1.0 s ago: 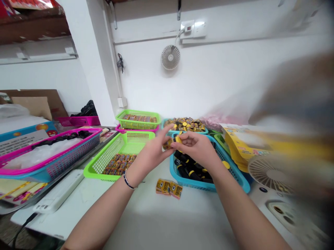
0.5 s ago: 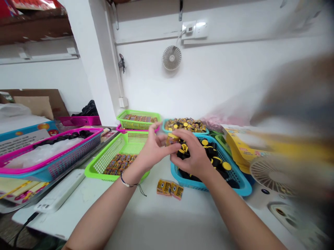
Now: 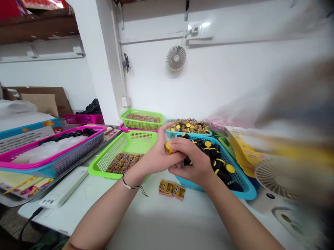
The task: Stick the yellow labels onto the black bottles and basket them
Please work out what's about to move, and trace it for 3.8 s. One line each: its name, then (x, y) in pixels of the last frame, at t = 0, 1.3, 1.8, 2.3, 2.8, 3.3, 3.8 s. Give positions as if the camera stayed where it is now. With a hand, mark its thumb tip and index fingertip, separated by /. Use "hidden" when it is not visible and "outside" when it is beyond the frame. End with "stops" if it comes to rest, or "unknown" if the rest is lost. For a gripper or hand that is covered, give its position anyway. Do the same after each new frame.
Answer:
black bottle with yellow cap: (169, 148) hidden (149, 153) (149, 153) hidden hidden hidden
black bottle with yellow cap: hidden hidden hidden (196, 162) (196, 134) (196, 133) (187, 138)
yellow printed label sleeve: hidden (165, 187) (170, 188) (171, 175) (174, 156) (184, 141) (180, 144)
left hand: (182, 156)/(173, 124) (157, 147)/(156, 143) (170, 192)/(172, 196) unknown
right hand: (175, 159)/(170, 148) (191, 182)/(192, 177) (197, 181)/(186, 176) (198, 171)/(191, 163) (195, 139)/(197, 131) (202, 130)/(205, 130) (189, 140)/(199, 141)

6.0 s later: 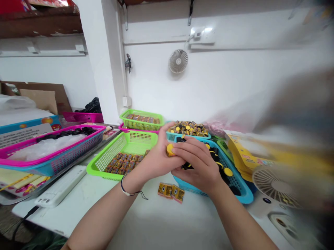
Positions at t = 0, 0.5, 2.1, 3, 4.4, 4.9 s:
black bottle with yellow cap: (171, 151) (159, 140) (145, 154) hidden hidden hidden
yellow printed label sleeve: (166, 151) (160, 145) hidden hidden hidden hidden
black bottle with yellow cap: hidden hidden hidden (197, 136) (181, 143) (179, 142)
yellow printed label sleeve: hidden (166, 191) (166, 190) (186, 147) (173, 147) (178, 147)
left hand: (183, 160)/(174, 124) (166, 143)/(162, 136) (165, 194)/(166, 203) (176, 150)/(173, 126) (182, 155)/(175, 127) (180, 146)/(164, 123)
right hand: (176, 161)/(171, 151) (177, 153)/(174, 138) (178, 178)/(178, 172) (198, 132)/(192, 126) (180, 146)/(175, 135) (184, 142)/(181, 127)

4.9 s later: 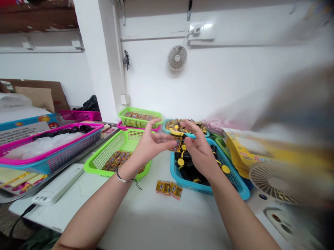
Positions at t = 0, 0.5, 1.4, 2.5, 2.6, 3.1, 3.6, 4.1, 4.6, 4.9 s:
black bottle with yellow cap: (176, 140) (169, 151) (166, 155) hidden hidden hidden hidden hidden hidden hidden
yellow printed label sleeve: (175, 144) (169, 155) hidden hidden hidden hidden hidden hidden hidden hidden
black bottle with yellow cap: hidden hidden hidden hidden hidden (187, 157) (192, 154) (200, 138) (196, 138) (197, 138)
yellow printed label sleeve: hidden hidden hidden hidden (163, 187) (167, 188) (164, 186) (173, 149) (179, 142) (181, 143)
left hand: (177, 144)/(162, 120) (183, 151)/(177, 133) (178, 165)/(174, 131) (142, 148)/(141, 146) (143, 149)/(142, 146) (169, 194)/(171, 197) (167, 195)/(170, 201) (179, 152)/(179, 149) (174, 144)/(176, 120) (171, 144)/(179, 124)
right hand: (182, 140)/(179, 124) (172, 158)/(168, 141) (166, 163)/(165, 157) (192, 158)/(189, 152) (188, 165)/(181, 156) (187, 160)/(184, 155) (192, 158)/(186, 150) (194, 139)/(190, 129) (203, 133)/(197, 126) (204, 132)/(197, 127)

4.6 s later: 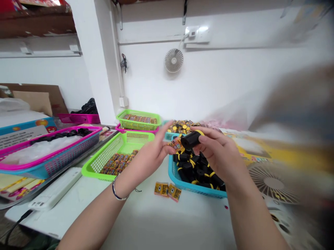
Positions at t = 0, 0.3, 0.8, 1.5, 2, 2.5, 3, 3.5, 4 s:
black bottle with yellow cap: (192, 140) (192, 139) (179, 144) (170, 139) (165, 148) (162, 154) (165, 159) (166, 159) (175, 160)
yellow printed label sleeve: (176, 144) (178, 145) (170, 147) (168, 143) (165, 153) hidden hidden hidden (171, 162)
left hand: (170, 146)/(172, 122) (168, 147)/(175, 126) (180, 154)/(171, 124) (177, 145)/(157, 121) (176, 154)/(166, 130) (176, 164)/(175, 128) (180, 167)/(170, 124) (183, 173)/(169, 124) (184, 175)/(176, 132)
right hand: (198, 135)/(192, 128) (199, 134)/(192, 129) (179, 149)/(178, 137) (167, 162)/(168, 135) (165, 159)/(162, 148) (165, 165)/(160, 154) (165, 173)/(161, 161) (169, 174)/(164, 165) (187, 157)/(187, 163)

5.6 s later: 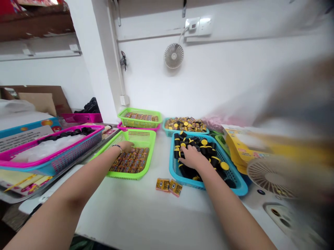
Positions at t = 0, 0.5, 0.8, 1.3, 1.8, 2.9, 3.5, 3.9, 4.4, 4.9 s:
black bottle with yellow cap: hidden hidden hidden (181, 140) (189, 130) (181, 136) (177, 141) (170, 137) (169, 138) (169, 142)
yellow printed label sleeve: (162, 185) (162, 172) (162, 165) (162, 151) (172, 142) (167, 143) (167, 145) (163, 144) (165, 143) (170, 146)
right hand: (181, 157)/(182, 151) (182, 157)/(183, 152) (181, 157)/(182, 151) (178, 142)/(179, 135) (190, 128)/(188, 121) (181, 140)/(180, 128) (176, 148)/(178, 135) (174, 147)/(174, 135) (175, 142)/(172, 136) (168, 152)/(167, 136)

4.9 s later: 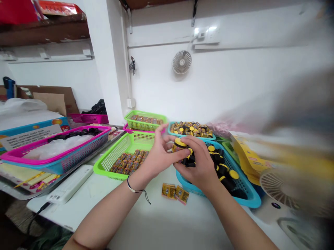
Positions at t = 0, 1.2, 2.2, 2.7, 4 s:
black bottle with yellow cap: (180, 147) (163, 145) hidden hidden hidden
yellow printed label sleeve: (178, 151) (162, 149) hidden hidden hidden
black bottle with yellow cap: hidden hidden hidden (184, 164) (214, 142)
yellow printed label sleeve: hidden hidden (169, 190) (169, 189) (190, 153)
left hand: (189, 151)/(171, 126) (170, 149)/(166, 137) (153, 151)/(155, 150) (166, 200)/(171, 204) (188, 150)/(194, 143)
right hand: (179, 157)/(180, 141) (174, 158)/(173, 142) (186, 168)/(185, 153) (181, 169)/(181, 163) (224, 138)/(209, 130)

